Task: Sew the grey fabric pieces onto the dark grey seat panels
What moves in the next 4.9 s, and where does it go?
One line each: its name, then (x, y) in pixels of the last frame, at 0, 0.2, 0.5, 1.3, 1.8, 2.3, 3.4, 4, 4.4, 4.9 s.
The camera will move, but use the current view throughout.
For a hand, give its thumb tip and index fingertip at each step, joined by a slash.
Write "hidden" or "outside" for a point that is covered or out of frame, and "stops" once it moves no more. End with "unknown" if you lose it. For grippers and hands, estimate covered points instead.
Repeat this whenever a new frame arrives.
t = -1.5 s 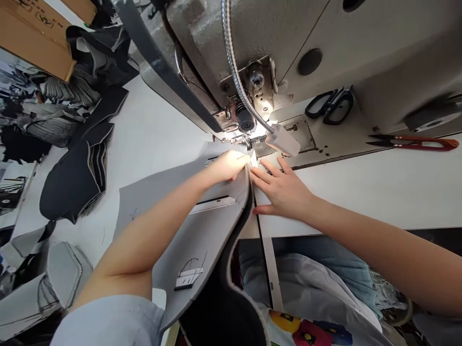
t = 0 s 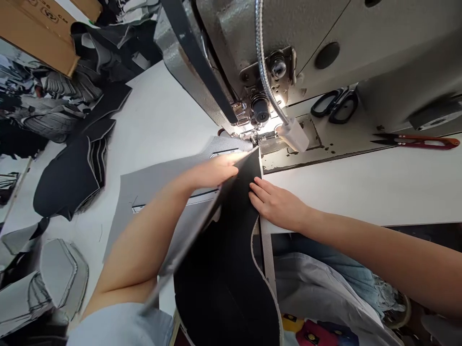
dark grey seat panel with light grey backing: (191, 216) (189, 213) (192, 214) (191, 200) (188, 193) (187, 191) (182, 175) (178, 169) (184, 165) (187, 164)
left hand: (237, 175)/(250, 157) (242, 179)/(252, 154) (241, 176)/(256, 156) (249, 177)/(252, 152) (255, 189)/(254, 160) (249, 183)/(255, 162) unknown
right hand: (259, 200)/(250, 194) (258, 200)/(249, 193) (260, 197)/(252, 194) (265, 206)/(252, 196) (280, 241)/(253, 224) (279, 238)/(253, 227) (274, 220)/(253, 212) (263, 218)/(247, 206) (261, 201)/(245, 198) (264, 197)/(249, 195)

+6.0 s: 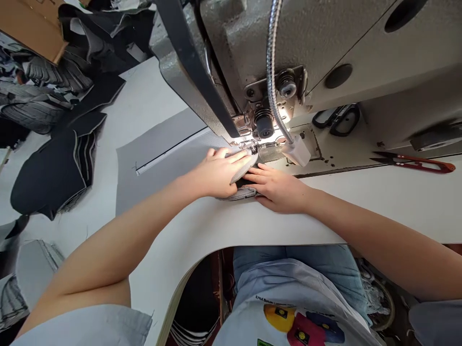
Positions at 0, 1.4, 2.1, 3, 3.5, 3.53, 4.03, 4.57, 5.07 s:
dark grey seat panel with light grey backing: (175, 161) (175, 160) (177, 171) (179, 170) (175, 173) (175, 173) (177, 171) (172, 174) (169, 180)
left hand: (235, 180)/(250, 158) (233, 167)/(249, 159) (243, 169)/(251, 162) (245, 167)/(250, 167) (242, 164)/(247, 170) (243, 164)/(248, 170) (244, 153)/(246, 160) (244, 154)/(249, 159) (235, 160)/(239, 141)
right hand: (256, 195)/(243, 189) (243, 196)/(233, 186) (223, 208)/(230, 187) (223, 206)/(231, 177) (226, 207)/(230, 183) (226, 208)/(231, 184) (224, 195)/(231, 175) (226, 208)/(222, 208) (232, 217)/(224, 215)

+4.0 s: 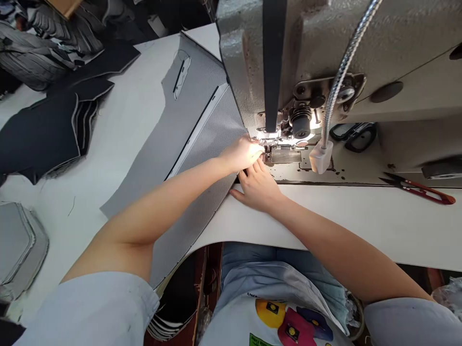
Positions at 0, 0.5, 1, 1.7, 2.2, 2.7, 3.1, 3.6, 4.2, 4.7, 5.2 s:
dark grey seat panel with light grey backing: (188, 156) (183, 158) (179, 164) (171, 237) (131, 247) (137, 247) (152, 245) (167, 252) (164, 257) (144, 248) (144, 248)
small light grey fabric piece: (14, 240) (14, 240) (14, 240) (14, 240) outside (63, 188) (194, 192) (205, 192) (212, 192) (212, 194) (214, 214)
left hand: (258, 151)/(258, 158) (257, 151)/(260, 157) (247, 156)/(253, 138) (146, 194)/(139, 177) (23, 237)/(18, 244) (51, 203)/(72, 195) (185, 203)/(193, 201) (226, 196)/(233, 172) (205, 180)/(197, 152) (187, 202)/(190, 177) unknown
right hand: (230, 189)/(240, 170) (231, 201)/(227, 201) (237, 212)/(228, 209) (238, 213)/(223, 210) (212, 195)/(177, 192) (213, 197)/(197, 181) (246, 188)/(234, 187) (247, 194)/(242, 197) (255, 210)/(240, 199) (219, 192)/(217, 187) (213, 199)/(204, 210)

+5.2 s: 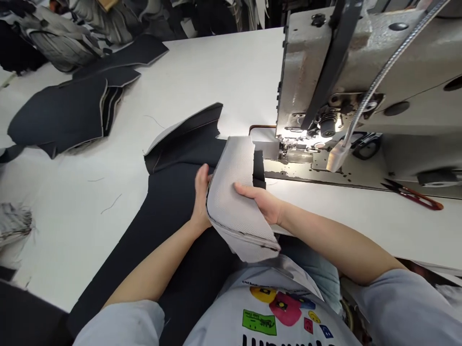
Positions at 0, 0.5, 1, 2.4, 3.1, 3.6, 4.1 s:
dark grey seat panel with light grey backing: (173, 221) (173, 221) (192, 207) (198, 186) (199, 188) (201, 183) (197, 191)
small light grey fabric piece: (237, 197) (274, 177) (261, 163) (273, 177) (277, 177) (277, 175) (272, 181)
right hand: (235, 186)/(225, 195) (255, 180)/(245, 190) (265, 189)/(257, 194) (280, 199)/(272, 199) (282, 201)/(267, 194) (284, 200)/(266, 195) (283, 203)/(278, 206)

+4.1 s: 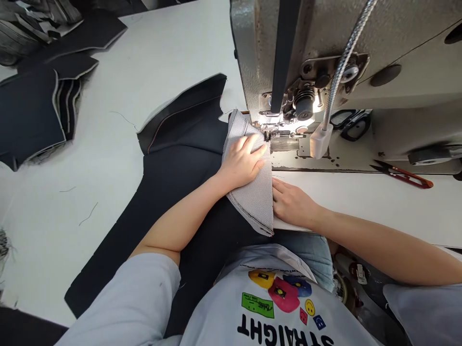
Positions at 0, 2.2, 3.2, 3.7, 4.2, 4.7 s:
dark grey seat panel with light grey backing: (175, 192) hidden (182, 184) (182, 184) (184, 182) (185, 175)
small light grey fabric piece: (250, 176) hidden (245, 162) (251, 171) (249, 171) (248, 170)
narrow white plastic strip: hidden outside (261, 179) (254, 170) (264, 179) (267, 182)
right hand: (268, 197)/(264, 199) (439, 273)/(428, 286) (263, 219)/(272, 241) (284, 178)/(284, 178) (266, 202)/(256, 188) (267, 201)/(252, 185)

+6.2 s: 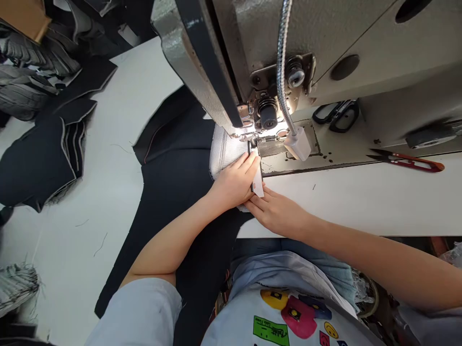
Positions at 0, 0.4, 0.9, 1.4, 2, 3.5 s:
dark grey seat panel with light grey backing: (175, 192) (177, 193) (176, 191) (172, 185) (165, 180) (161, 172)
small light grey fabric piece: (231, 163) (231, 159) (231, 157) (224, 144) (219, 129) (217, 104)
narrow white plastic strip: (256, 173) (257, 168) (256, 168) (254, 159) hidden hidden
left hand: (252, 180)/(258, 159) (254, 184)/(260, 176) (255, 190)/(259, 185) (251, 168)/(253, 166) (250, 168)/(251, 157) (243, 142)/(244, 148)
right hand: (255, 208)/(242, 201) (263, 197)/(260, 200) (265, 203)/(258, 200) (261, 190)/(254, 178) (263, 174)/(256, 169) (263, 162)/(260, 155)

